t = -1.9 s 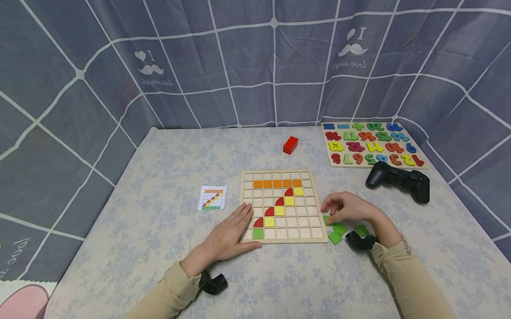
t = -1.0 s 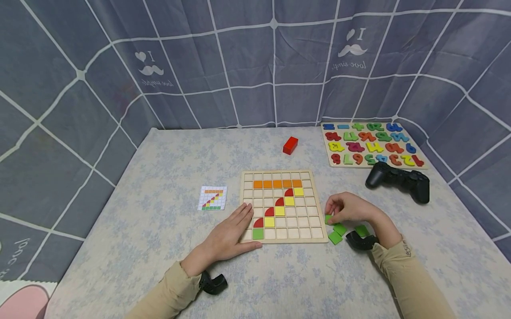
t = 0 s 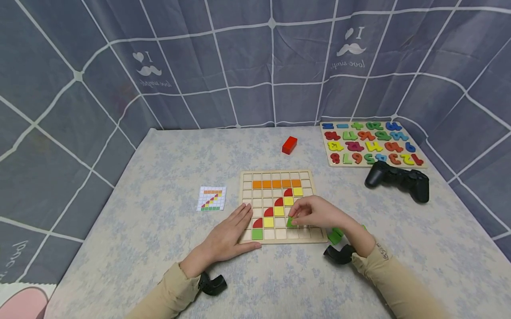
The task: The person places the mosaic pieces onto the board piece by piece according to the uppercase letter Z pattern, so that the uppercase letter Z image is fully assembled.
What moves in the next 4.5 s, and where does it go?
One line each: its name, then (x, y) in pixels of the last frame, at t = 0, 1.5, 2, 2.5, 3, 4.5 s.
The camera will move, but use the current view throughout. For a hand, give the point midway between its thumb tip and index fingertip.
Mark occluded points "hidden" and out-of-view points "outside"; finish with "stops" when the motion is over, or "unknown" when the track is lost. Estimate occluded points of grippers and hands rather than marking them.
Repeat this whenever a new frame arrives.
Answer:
green square mosaic tile: (290, 222) (269, 233) stops
right hand: (289, 222) (296, 227) (321, 221) (330, 220) (331, 221) (335, 230)

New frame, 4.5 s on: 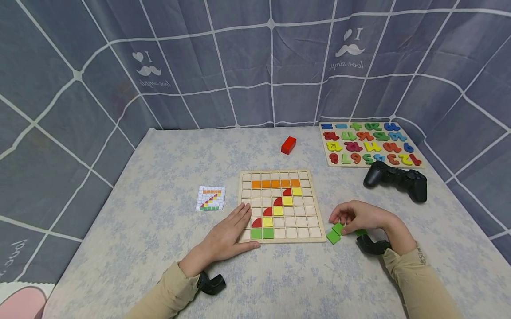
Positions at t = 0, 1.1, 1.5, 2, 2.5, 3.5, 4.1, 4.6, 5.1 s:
green square mosaic tile: (339, 229) (293, 226) (280, 233) stops
right hand: (334, 229) (293, 225) (279, 230) (288, 232) (309, 225) (326, 228) (329, 233) (332, 237) (335, 242)

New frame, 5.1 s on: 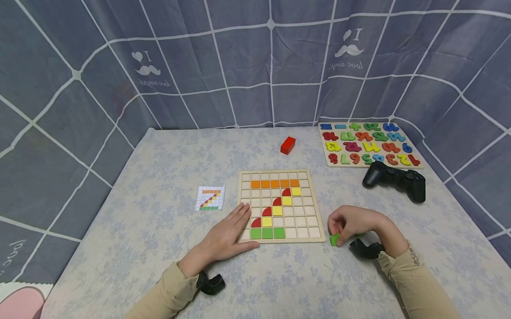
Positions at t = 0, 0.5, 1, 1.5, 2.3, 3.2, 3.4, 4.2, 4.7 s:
green square mosaic tile: (335, 239) (297, 232) (291, 233) stops
green square mosaic tile: (360, 231) (360, 231) (360, 231) (360, 231) (360, 231) (359, 229) (359, 229) (359, 230) (339, 220)
right hand: (335, 242) (297, 231) (291, 233) (313, 226) (335, 220) (347, 223) (348, 223) (350, 227) (335, 223)

